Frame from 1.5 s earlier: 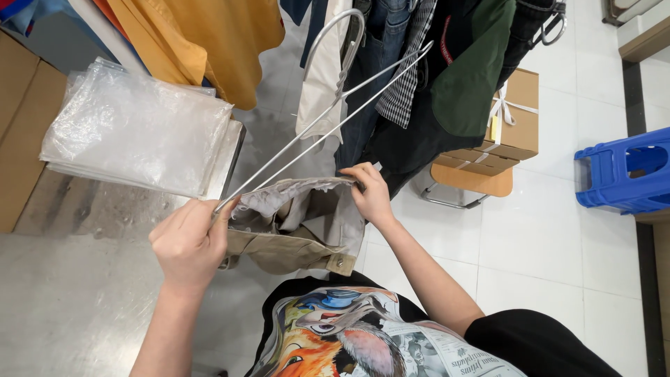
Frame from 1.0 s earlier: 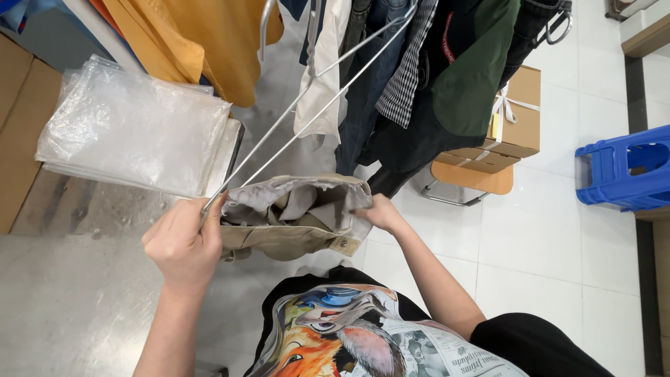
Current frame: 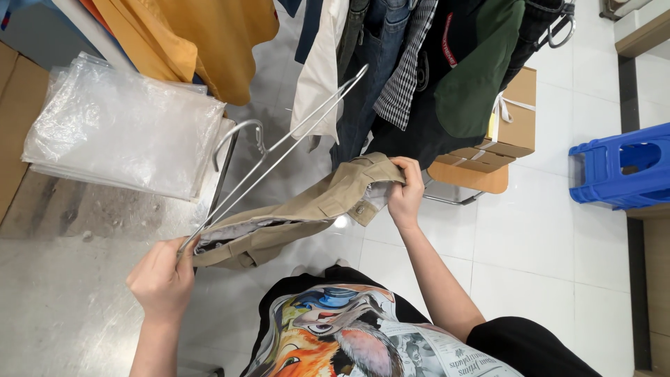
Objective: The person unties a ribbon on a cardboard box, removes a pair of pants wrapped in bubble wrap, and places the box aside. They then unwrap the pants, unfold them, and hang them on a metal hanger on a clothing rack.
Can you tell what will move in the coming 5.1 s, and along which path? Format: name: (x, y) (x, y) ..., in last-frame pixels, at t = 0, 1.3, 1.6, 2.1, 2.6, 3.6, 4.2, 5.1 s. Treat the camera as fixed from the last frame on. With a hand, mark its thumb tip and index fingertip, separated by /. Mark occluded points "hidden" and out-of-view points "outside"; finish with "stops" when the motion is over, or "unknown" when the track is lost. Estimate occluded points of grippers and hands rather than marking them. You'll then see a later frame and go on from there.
khaki pants: (298, 215) (288, 239) (280, 235) (278, 245) (287, 218) (288, 224) stops
metal wire hanger: (270, 157) (346, 128) (339, 131) (315, 144) (259, 180) (291, 184) (282, 177) (292, 186)
left hand: (191, 235)/(186, 245) (224, 214)/(215, 227) (214, 221)/(206, 233) (198, 228)/(189, 239) (166, 263)/(159, 273) (183, 267)/(177, 274) (178, 264)/(172, 271) (197, 269)/(188, 267)
right hand: (398, 184)/(389, 164) (332, 205)/(337, 196) (316, 192)/(320, 184) (328, 191)/(325, 187) (389, 166)/(376, 160) (372, 154)/(374, 157) (358, 160)/(352, 148) (365, 136)/(356, 132)

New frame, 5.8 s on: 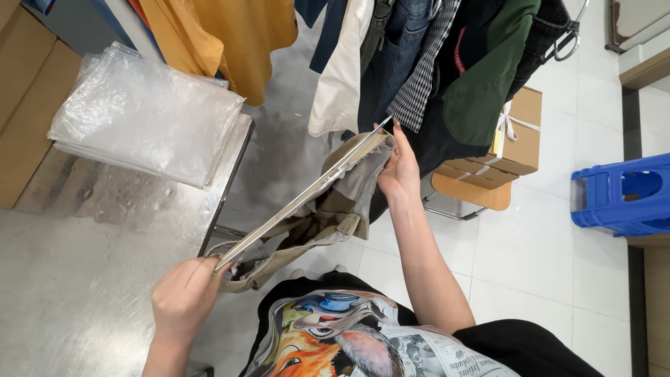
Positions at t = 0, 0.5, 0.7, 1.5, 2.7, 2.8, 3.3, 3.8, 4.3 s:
metal wire hanger: (309, 191) (310, 196) (309, 196) (304, 199) (307, 202) (308, 202) (308, 201) (307, 203) (304, 209)
left hand: (231, 262)/(218, 263) (240, 270)/(225, 269) (240, 266)/(225, 272) (233, 261)/(211, 277) (226, 266)/(217, 280) (225, 266)/(218, 280) (232, 265)/(221, 277) stops
right hand: (395, 123)/(390, 122) (382, 120)/(378, 122) (381, 121)/(378, 120) (369, 139)/(368, 139) (382, 127)/(379, 129) (382, 130)/(379, 128) (380, 133)/(378, 128) (373, 137)/(371, 131) (375, 147)/(387, 148)

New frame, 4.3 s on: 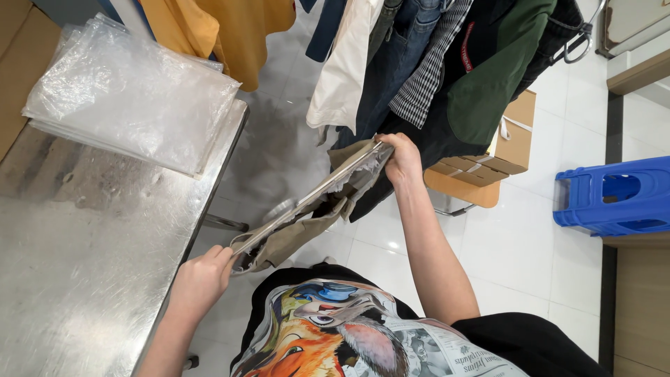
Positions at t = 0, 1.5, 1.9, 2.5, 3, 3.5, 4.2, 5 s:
khaki pants: (311, 207) (320, 198) (320, 195) (322, 191) (304, 209) (285, 229) (305, 182) (299, 134)
metal wire hanger: (306, 200) (306, 189) (306, 188) (305, 182) (289, 178) (296, 194) (328, 142) outside
left hand: (231, 257)/(222, 267) (242, 250)/(229, 268) (242, 249)/(230, 267) (241, 244)/(229, 262) (206, 241)/(190, 259) (191, 208)/(183, 222) (230, 96)/(183, 42) (241, 106)/(227, 101)
right hand: (380, 140)/(392, 141) (380, 125)/(391, 134) (381, 121)/(386, 131) (386, 116)/(385, 129) (383, 123)/(397, 119) (358, 181)/(372, 192) (384, 180)/(406, 208) outside

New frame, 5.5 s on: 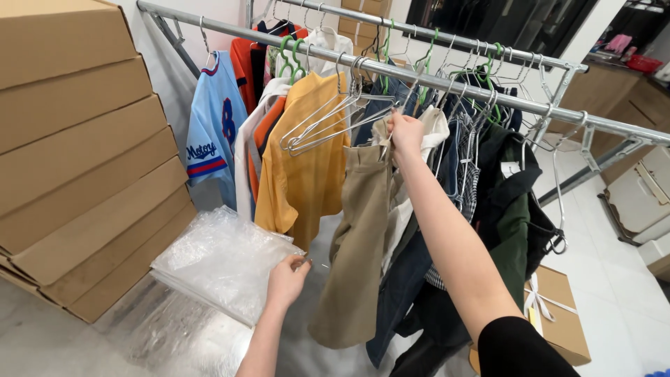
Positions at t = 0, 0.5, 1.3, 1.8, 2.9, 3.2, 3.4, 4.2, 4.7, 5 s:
khaki pants: (354, 241) (369, 231) (361, 214) (361, 214) (361, 214) hidden hidden hidden hidden hidden
metal wire hanger: (403, 120) (407, 130) (412, 153) (412, 153) hidden hidden hidden hidden hidden hidden
left hand: (312, 261)/(304, 260) (308, 264)/(306, 265) (247, 344)/(226, 347) outside outside outside outside outside (638, 352)/(625, 374) (617, 330)/(608, 355)
right hand: (394, 116)/(388, 123) (387, 147)/(385, 150) (278, 301)/(271, 282) outside outside outside outside outside (621, 287)/(602, 271) (596, 270)/(579, 256)

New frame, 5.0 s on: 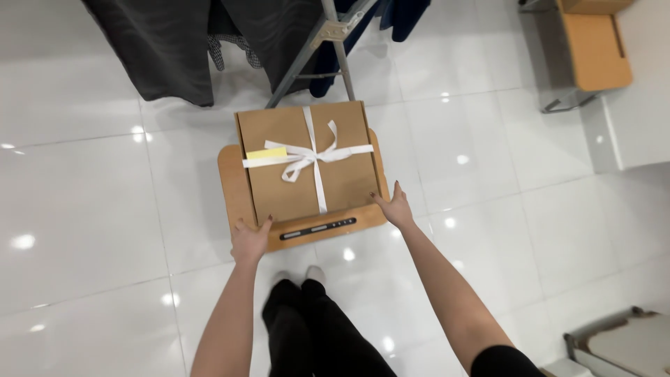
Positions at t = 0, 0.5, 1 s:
cardboard box with white ribbon and yellow note: (310, 160) (309, 158) (311, 180)
left hand: (269, 215)/(240, 218) (271, 180)/(248, 193) (265, 203)/(251, 210)
right hand: (369, 194)/(395, 182) (348, 159)/(364, 159) (362, 184)/(368, 179)

